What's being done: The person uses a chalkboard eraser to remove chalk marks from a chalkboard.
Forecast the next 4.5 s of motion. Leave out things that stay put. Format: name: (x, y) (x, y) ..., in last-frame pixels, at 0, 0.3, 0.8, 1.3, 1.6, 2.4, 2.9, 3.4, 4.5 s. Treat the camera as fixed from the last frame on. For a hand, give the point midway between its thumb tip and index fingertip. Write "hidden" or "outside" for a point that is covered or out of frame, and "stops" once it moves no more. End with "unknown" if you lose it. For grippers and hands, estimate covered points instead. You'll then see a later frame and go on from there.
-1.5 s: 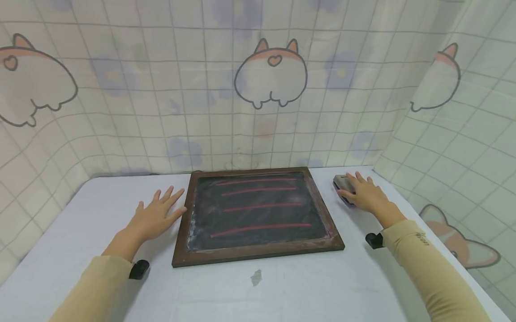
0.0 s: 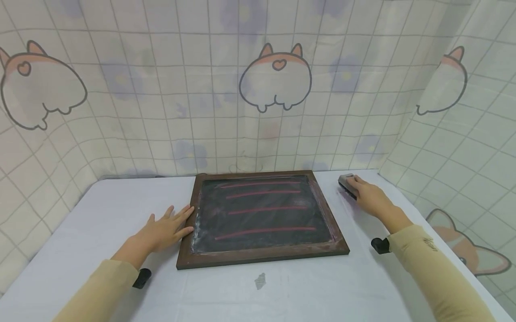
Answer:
gray chalkboard eraser: (350, 186) (347, 186) (331, 196) (312, 213) (307, 220) (296, 220) (260, 224) (216, 233) (305, 221)
right hand: (346, 183) (346, 185) (329, 196) (311, 213) (307, 219) (297, 221) (263, 223) (222, 233) (311, 222)

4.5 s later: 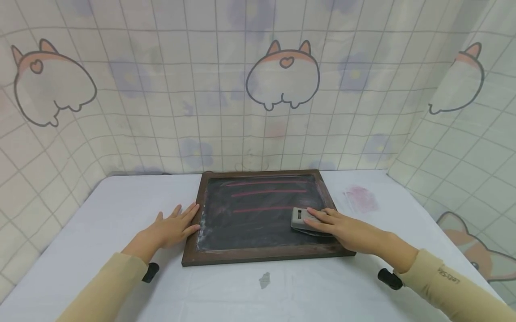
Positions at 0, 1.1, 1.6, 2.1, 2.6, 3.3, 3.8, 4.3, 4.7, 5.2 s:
gray chalkboard eraser: (311, 221) (242, 225) (307, 215) (307, 208) (259, 205) (256, 204) (306, 198) (233, 209) (237, 207) (299, 194)
right hand: (317, 222) (252, 226) (307, 215) (306, 207) (260, 206) (262, 206) (308, 199) (239, 211) (243, 209) (299, 194)

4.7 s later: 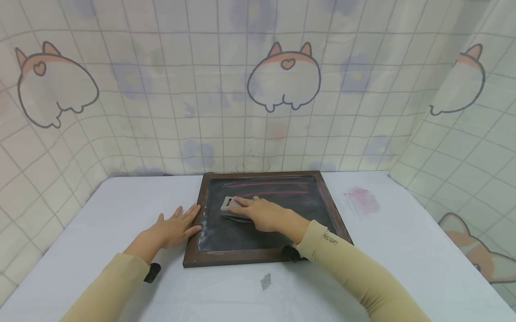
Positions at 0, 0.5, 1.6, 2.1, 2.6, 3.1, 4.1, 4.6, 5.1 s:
gray chalkboard eraser: (238, 208) (300, 195) (267, 206) (294, 185) (236, 195) (249, 190) (283, 182) (224, 189) (241, 186)
right hand: (244, 210) (300, 195) (272, 207) (294, 187) (238, 200) (253, 192) (280, 183) (225, 191) (245, 187)

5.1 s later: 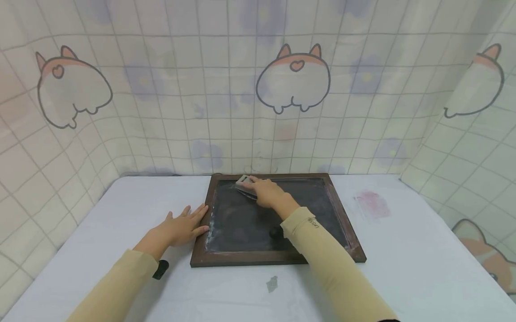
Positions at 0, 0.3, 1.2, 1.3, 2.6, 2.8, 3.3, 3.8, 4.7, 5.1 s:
gray chalkboard eraser: (248, 187) (291, 185) (267, 185) (255, 184) (310, 186) (290, 192) (256, 222) (296, 194) (248, 226) (290, 186)
right hand: (252, 188) (294, 184) (267, 185) (255, 185) (307, 187) (290, 196) (263, 227) (299, 199) (259, 228) (290, 189)

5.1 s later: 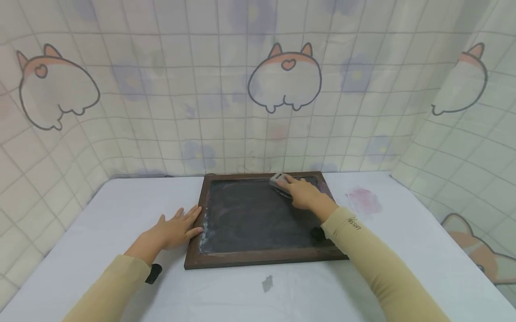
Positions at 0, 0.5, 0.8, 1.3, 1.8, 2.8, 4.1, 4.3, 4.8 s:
gray chalkboard eraser: (284, 185) (291, 192) (277, 220) (299, 199) (300, 199) (295, 190) (234, 217) (247, 203) (286, 185)
right hand: (284, 188) (294, 196) (284, 221) (302, 201) (303, 202) (297, 192) (242, 220) (253, 206) (288, 188)

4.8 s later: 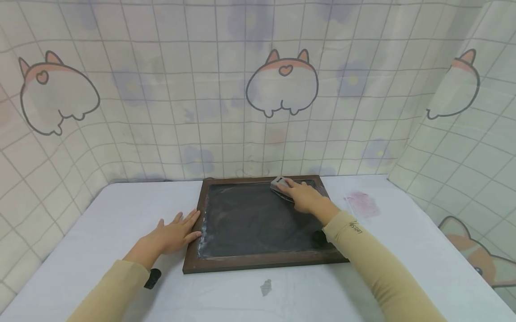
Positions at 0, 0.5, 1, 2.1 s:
gray chalkboard eraser: (285, 189) (289, 189) (298, 185) (363, 192)
right hand: (286, 191) (289, 187) (299, 182) (361, 191)

